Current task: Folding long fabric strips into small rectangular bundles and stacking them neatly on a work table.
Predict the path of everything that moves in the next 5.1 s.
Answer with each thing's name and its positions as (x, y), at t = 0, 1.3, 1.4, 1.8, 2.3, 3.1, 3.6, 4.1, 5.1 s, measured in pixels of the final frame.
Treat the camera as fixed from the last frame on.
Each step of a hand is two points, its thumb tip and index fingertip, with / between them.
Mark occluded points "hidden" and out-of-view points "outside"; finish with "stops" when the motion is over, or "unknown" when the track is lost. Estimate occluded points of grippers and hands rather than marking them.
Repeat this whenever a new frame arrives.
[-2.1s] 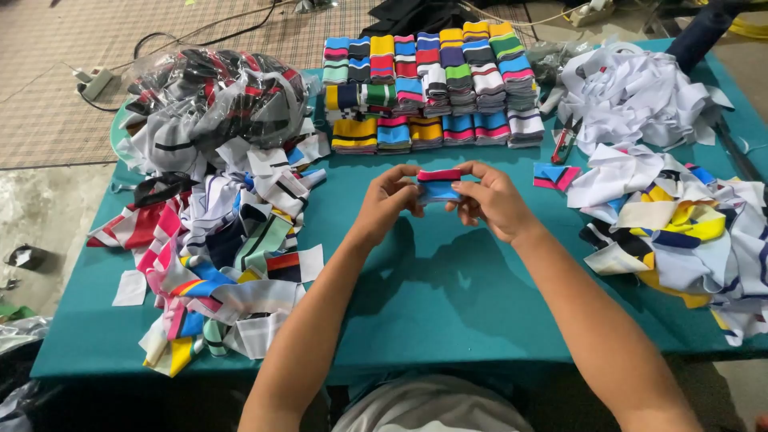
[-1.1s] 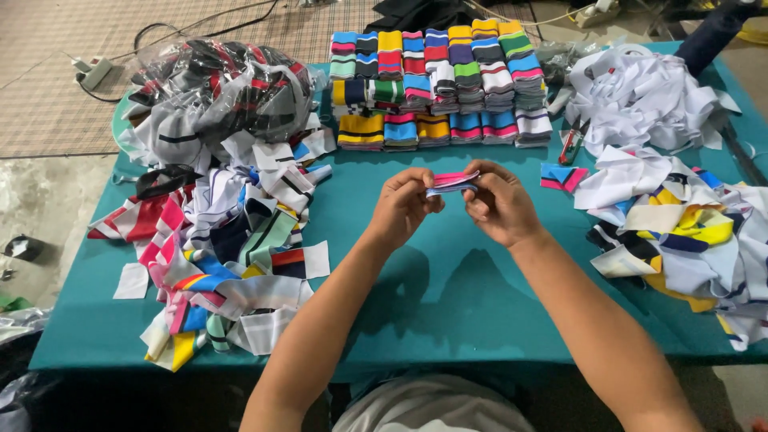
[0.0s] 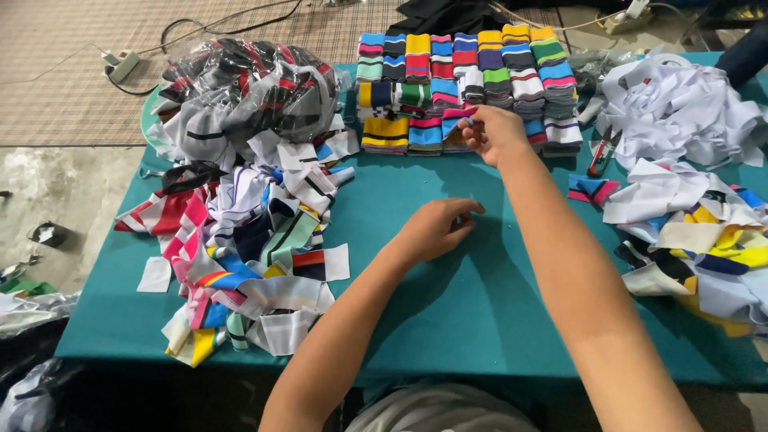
long white strip with navy stripes: (246, 194) (246, 194) (246, 194) (246, 194) (246, 194) (246, 183) (289, 181) (344, 203) (507, 193)
left hand: (473, 222)/(485, 208) (471, 222)/(483, 206) (470, 224)/(483, 208) (454, 214)/(464, 204) (314, 184)/(312, 170) (306, 182)/(299, 155) (374, 169)/(385, 145) (445, 190)/(453, 191) (454, 204)/(453, 202)
right hand: (473, 115)/(471, 108) (473, 138)/(468, 123) (471, 139)/(465, 124) (466, 166)/(461, 150) (472, 211)/(467, 199) (469, 214)/(467, 199) (470, 214)/(469, 197) (456, 214)/(452, 182) (583, 145)/(591, 145)

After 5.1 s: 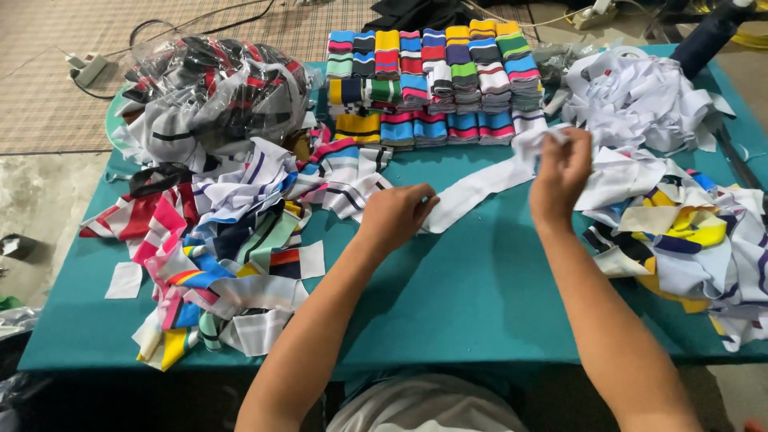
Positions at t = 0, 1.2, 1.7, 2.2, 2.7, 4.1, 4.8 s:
long white strip with navy stripes: (478, 186) (438, 203) (429, 213) (441, 170) (415, 156) (449, 194) (468, 190)
left hand: (431, 200)/(430, 198) (459, 223)/(450, 185) (411, 176)/(396, 182) (370, 149)/(364, 175) (288, 130)/(289, 121) (421, 188)/(432, 168) (423, 187)/(430, 179)
right hand: (551, 138)/(559, 138) (459, 181)/(449, 181) (468, 205)/(472, 215) (529, 163)/(508, 136) (500, 156)/(506, 137) (457, 192)/(454, 152) (502, 190)/(486, 171)

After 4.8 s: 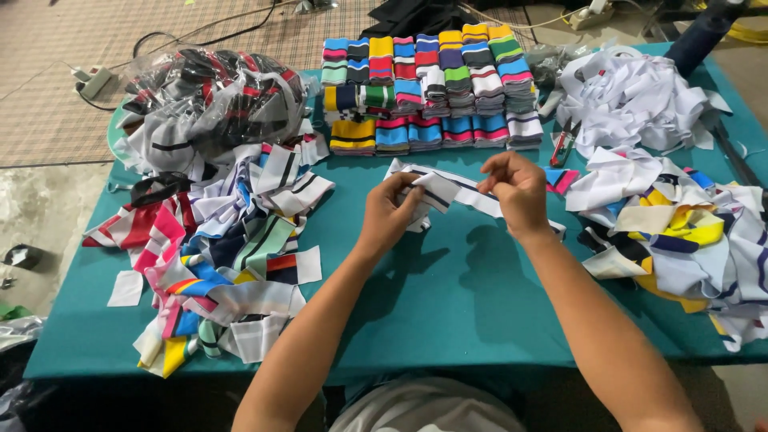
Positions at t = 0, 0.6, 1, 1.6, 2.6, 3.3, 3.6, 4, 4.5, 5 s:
long white strip with navy stripes: (462, 192) (426, 182) (416, 185) (447, 191) (424, 190) (425, 194) (458, 180) (449, 163) (455, 207) (435, 212)
left hand: (420, 190)/(427, 182) (465, 216)/(451, 245) (477, 227)/(452, 255) (444, 215)/(433, 183) (429, 232)/(463, 210) (432, 211)/(434, 192) (419, 204)/(420, 190) (359, 158)/(356, 174) (438, 220)/(433, 175) (430, 202)/(443, 189)
right hand: (498, 191)/(482, 173) (432, 227)/(425, 185) (466, 244)/(405, 203) (439, 192)/(432, 225) (405, 230)/(431, 251) (442, 186)/(438, 187) (513, 148)/(507, 148) (589, 136)/(582, 136) (498, 151)/(491, 153) (429, 214)/(431, 177)

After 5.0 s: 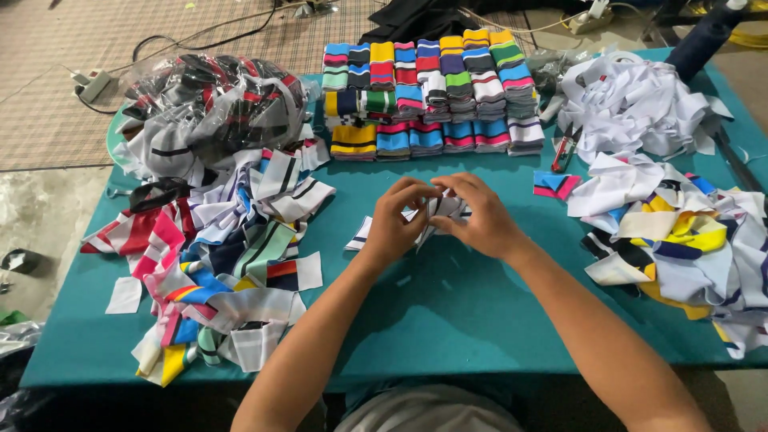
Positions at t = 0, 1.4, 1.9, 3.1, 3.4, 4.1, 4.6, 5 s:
long white strip with navy stripes: (434, 216) (429, 220) (432, 216) (425, 227) stops
left hand: (430, 206)/(443, 192) (417, 189)/(413, 220) (434, 200)/(434, 199) (426, 190)/(428, 205) (430, 193)/(430, 197) (431, 192)/(424, 222) (429, 191)/(429, 211) (428, 190)/(428, 198)
right hand: (428, 217)/(431, 180) (431, 219)/(454, 208) (445, 189)/(445, 202) (433, 196)/(433, 208) (436, 190)/(431, 218) (432, 195)/(427, 216) (436, 194)/(432, 216) (429, 201)/(427, 209)

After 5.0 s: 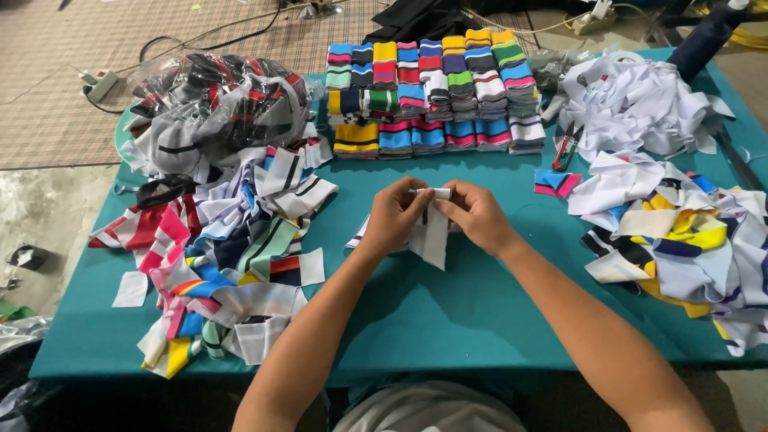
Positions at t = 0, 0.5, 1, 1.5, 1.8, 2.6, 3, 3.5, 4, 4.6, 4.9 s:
long white strip with navy stripes: (431, 228) (432, 221) (434, 213) (429, 220) (433, 209) (430, 220) (434, 223) (432, 212) (431, 202) (432, 196) (433, 206)
left hand: (433, 187)/(433, 195) (432, 189)/(433, 193) (433, 195)/(432, 189) (413, 196)/(435, 192) (432, 192)/(439, 184) (345, 156)/(345, 143) (428, 170)/(439, 149) (423, 169)/(425, 170) (431, 174)/(428, 182) (429, 180)/(433, 172) (410, 181)/(430, 175)
right hand: (434, 198)/(432, 207) (433, 200)/(432, 204) (440, 192)/(437, 191) (459, 193)/(441, 197) (431, 207)/(426, 194) (454, 214)/(457, 223) (437, 153)/(435, 153) (430, 173)/(428, 177) (438, 169)/(435, 173) (440, 176)/(437, 169) (452, 182)/(440, 176)

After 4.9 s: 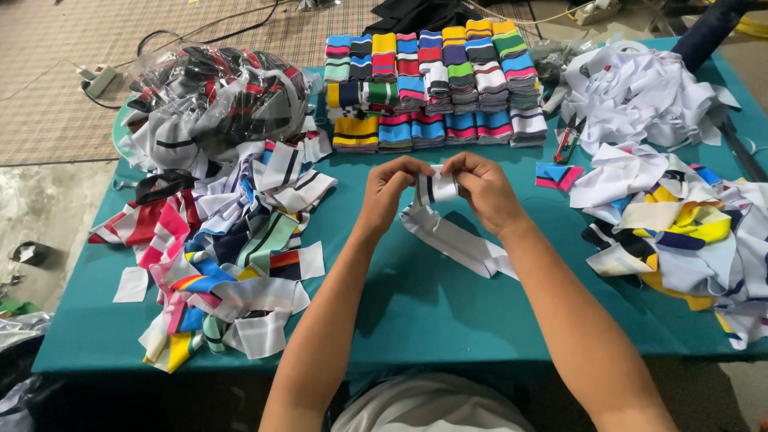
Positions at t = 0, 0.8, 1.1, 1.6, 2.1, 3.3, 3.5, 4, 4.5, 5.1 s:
long white strip with navy stripes: (434, 200) (434, 197) (435, 207) (438, 190) (432, 191) (432, 194) (433, 192) (427, 187) (434, 181) (437, 198)
left hand: (412, 176)/(432, 169) (425, 164)/(433, 168) (425, 167)/(431, 165) (437, 172)/(439, 171) (437, 170)/(434, 163) (426, 178)/(430, 152) (442, 181)/(438, 176) (422, 160)/(424, 164) (424, 171)/(432, 166) (431, 168)/(427, 153)
right hand: (454, 176)/(442, 171) (436, 166)/(435, 171) (431, 171)/(432, 185) (441, 165)/(442, 168) (435, 174)/(435, 168) (441, 171)/(435, 168) (442, 165)/(440, 167) (425, 181)/(425, 176) (439, 174)/(435, 169) (440, 168)/(436, 162)

